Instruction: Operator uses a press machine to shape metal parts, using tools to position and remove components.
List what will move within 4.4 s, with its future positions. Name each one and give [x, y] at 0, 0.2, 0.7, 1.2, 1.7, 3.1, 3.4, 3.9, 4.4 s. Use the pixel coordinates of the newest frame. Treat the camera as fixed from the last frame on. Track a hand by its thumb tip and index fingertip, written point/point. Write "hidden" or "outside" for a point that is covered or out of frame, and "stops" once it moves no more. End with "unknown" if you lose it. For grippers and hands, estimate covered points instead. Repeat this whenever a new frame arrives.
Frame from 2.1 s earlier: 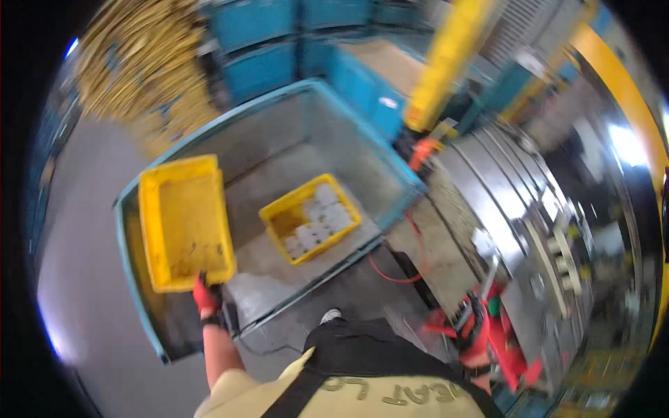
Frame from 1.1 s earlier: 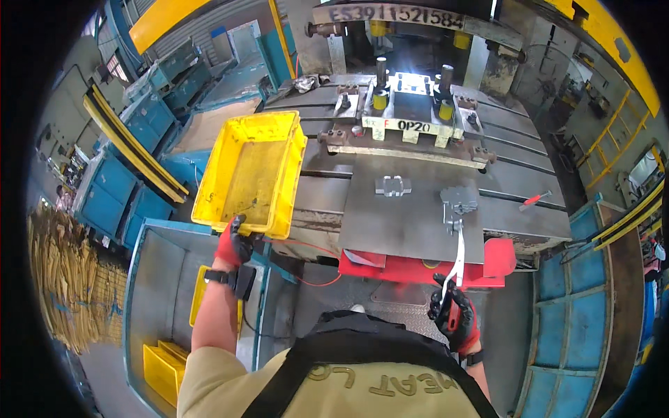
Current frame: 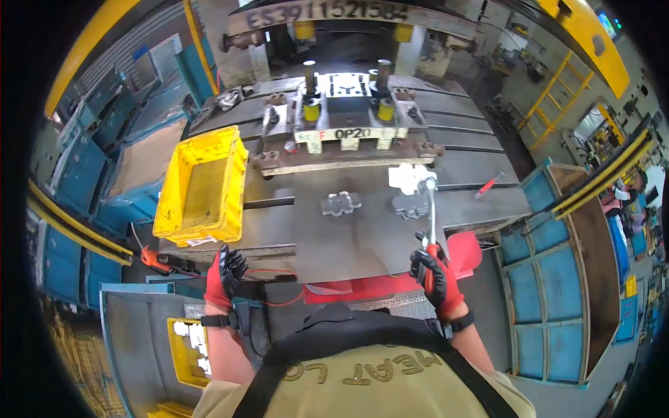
red-handled long pliers: [432, 230] [429, 216] [431, 188] [397, 140] [367, 111] [469, 273] hidden hidden hidden
sheet metal part: [411, 178] [409, 167] [398, 150] [368, 105] [347, 100] [335, 88] stops
left hand: [227, 250]/[240, 251] [238, 257]/[248, 254] [255, 296]/[264, 294] [288, 289]/[287, 284] [287, 292]/[289, 294] [314, 304]/[316, 290] [311, 295]/[308, 284] [304, 283]/[306, 275] [294, 300]/[296, 290]
right hand: [435, 256]/[430, 244] [432, 250]/[433, 229] [450, 211]/[426, 210] [409, 154]/[397, 160] [377, 115]/[367, 122] [468, 278]/[463, 278] [460, 269]/[457, 271] [460, 264]/[457, 269] [467, 267]/[463, 275]

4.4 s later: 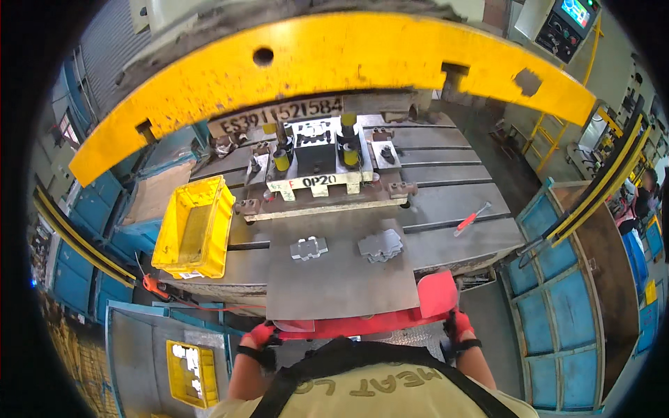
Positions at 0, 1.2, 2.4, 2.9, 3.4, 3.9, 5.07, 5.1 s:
red-handled long pliers: hidden [416, 250] [408, 276] [383, 215] [330, 156] [335, 152] hidden hidden
sheet metal part: [314, 134] [313, 137] [312, 248] stops
sheet metal part: [380, 246] [380, 246] [381, 247] [352, 183] [316, 138] stops
left hand: [286, 336]/[289, 327] [304, 126]/[305, 128] [325, 265]/[319, 229] [246, 303]/[251, 302] [281, 333]/[279, 333] [279, 323]/[274, 321] [302, 345]/[302, 331] [302, 344]/[301, 330]
right hand: [461, 304]/[457, 313] [422, 272]/[421, 271] [420, 286]/[413, 292] [398, 231]/[386, 234] [338, 156]/[338, 173] [341, 161]/[342, 168] [454, 313]/[455, 315] [452, 312]/[454, 314]

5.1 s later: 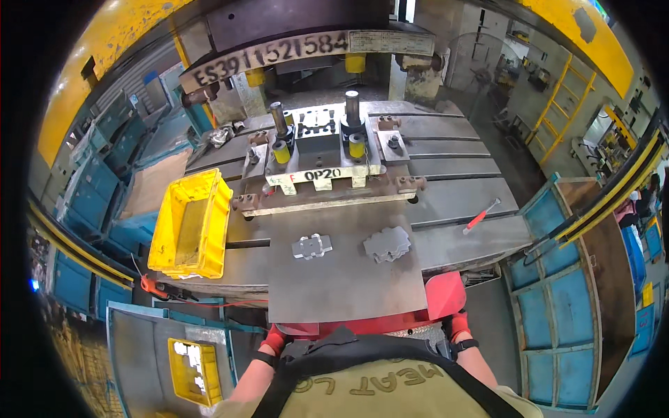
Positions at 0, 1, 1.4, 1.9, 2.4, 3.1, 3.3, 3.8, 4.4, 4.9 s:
red-handled long pliers: hidden hidden [486, 259] [433, 265] [416, 283] [424, 266] [422, 264] [409, 262] [419, 254] [400, 236]
sheet metal part: [316, 122] [316, 122] [316, 122] [318, 126] [311, 159] [321, 247] [323, 246] [313, 245] stops
sheet metal part: [387, 245] [387, 245] [387, 245] [387, 245] [387, 245] [387, 245] [387, 245] [371, 227] [346, 221] [348, 194]
left hand: [304, 336]/[304, 322] [293, 326]/[292, 321] [250, 203]/[259, 199] [317, 122]/[306, 124] [291, 155]/[295, 157] [314, 253]/[303, 238] [319, 250]/[305, 230] [390, 259]/[379, 219] [349, 243]/[352, 230] [337, 248]/[329, 221]
right hand: [456, 306]/[458, 308] [456, 303]/[454, 308] [480, 276]/[493, 272] [435, 290]/[439, 278] [427, 296]/[423, 303] [435, 286]/[438, 285] [433, 286]/[435, 286] [432, 289]/[414, 293] [432, 280]/[426, 276] [415, 252]/[410, 258]

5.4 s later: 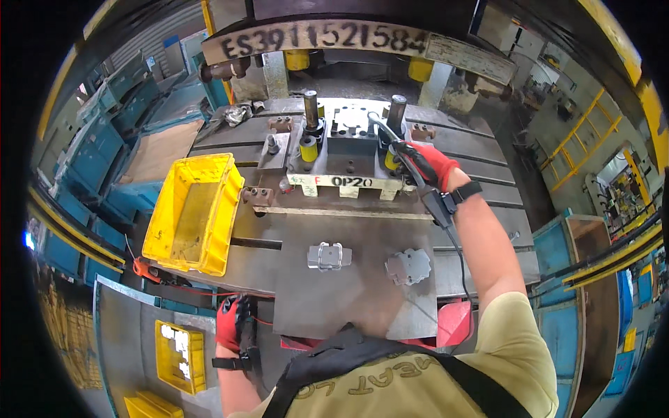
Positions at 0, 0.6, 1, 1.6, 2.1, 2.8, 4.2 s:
red-handled long pliers: [395, 142] [383, 140] [457, 203] hidden hidden [474, 311] [427, 297]
sheet metal part: [408, 266] [408, 266] [408, 266] [408, 266] [408, 266] [408, 266] [406, 253]
left hand: [249, 301]/[253, 297] [276, 323]/[271, 324] [282, 330]/[282, 330] [304, 329]/[303, 315] [292, 314]/[291, 305] [265, 307]/[261, 303] [346, 95]/[334, 92]
right hand: [413, 149]/[409, 161] [390, 142]/[398, 154] [463, 232]/[461, 225] [455, 321]/[453, 323] [452, 314]/[450, 316] [471, 319]/[469, 322] [436, 318]/[426, 318]

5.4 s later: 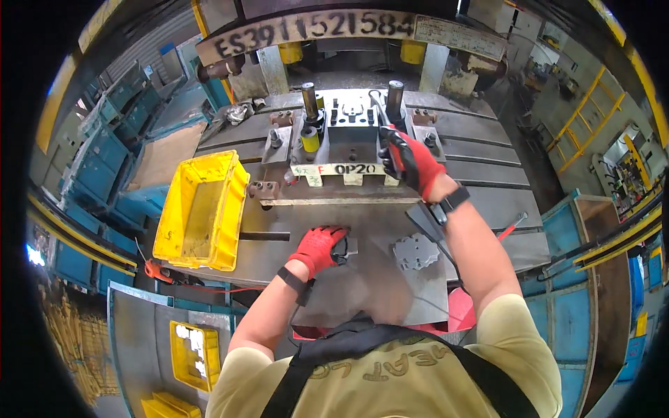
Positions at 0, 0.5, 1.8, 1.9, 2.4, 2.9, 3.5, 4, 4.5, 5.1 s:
red-handled long pliers: [384, 123] [374, 128] hidden hidden hidden hidden [449, 245] [444, 264] [437, 279] [419, 237]
sheet metal part: [353, 104] [346, 107] [343, 105] [343, 105] [343, 105] [343, 105] [343, 105] [347, 110] [336, 221] [336, 244]
sheet metal part: [416, 252] [416, 252] [416, 252] [416, 252] [416, 252] [416, 252] [416, 252] [416, 252] [416, 245] [382, 203]
left hand: [346, 261]/[354, 231] [326, 260]/[312, 227] [315, 317]/[313, 305] [314, 315]/[313, 304] [311, 311]/[310, 304] [302, 317]/[302, 312] [317, 118]/[320, 116] [337, 90]/[339, 91] [314, 218]/[316, 219] [330, 250]/[323, 227]
right hand: [399, 138]/[390, 146] [383, 135]/[382, 150] [469, 308]/[464, 312] [467, 304]/[463, 309] [466, 300]/[469, 305] [466, 305]/[464, 308] [449, 268]/[453, 260] [445, 290]/[444, 292] [447, 295]/[440, 300] [435, 253]/[428, 262]

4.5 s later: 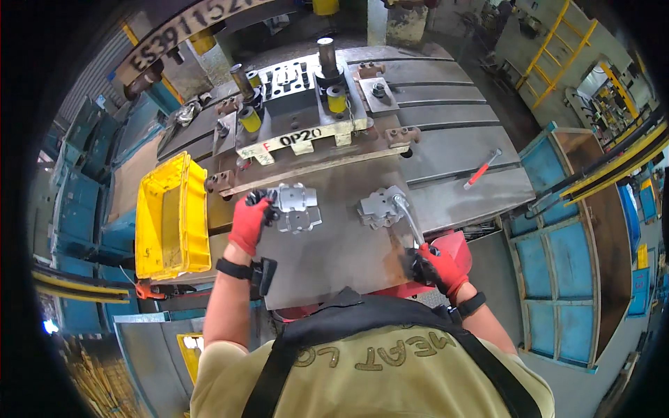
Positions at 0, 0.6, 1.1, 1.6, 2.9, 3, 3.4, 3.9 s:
red-handled long pliers: [417, 234] [387, 195] [319, 95] [323, 97] hidden hidden hidden [475, 219]
sheet metal part: [294, 198] [302, 220] stops
sheet metal part: [382, 205] [335, 168] [290, 79] [292, 83] [283, 79] stops
left hand: [277, 200]/[280, 200] [303, 227]/[291, 206] [255, 257]/[259, 250] [260, 299]/[261, 302] [298, 290]/[299, 283] [296, 289]/[298, 282] [296, 288]/[299, 283] [215, 209]/[224, 204]
right hand: [430, 250]/[424, 256] [406, 208]/[401, 219] [329, 105]/[325, 113] [334, 106]/[333, 115] [460, 252]/[454, 249] [456, 252]/[450, 252] [453, 251]/[455, 253] [472, 233]/[475, 230]

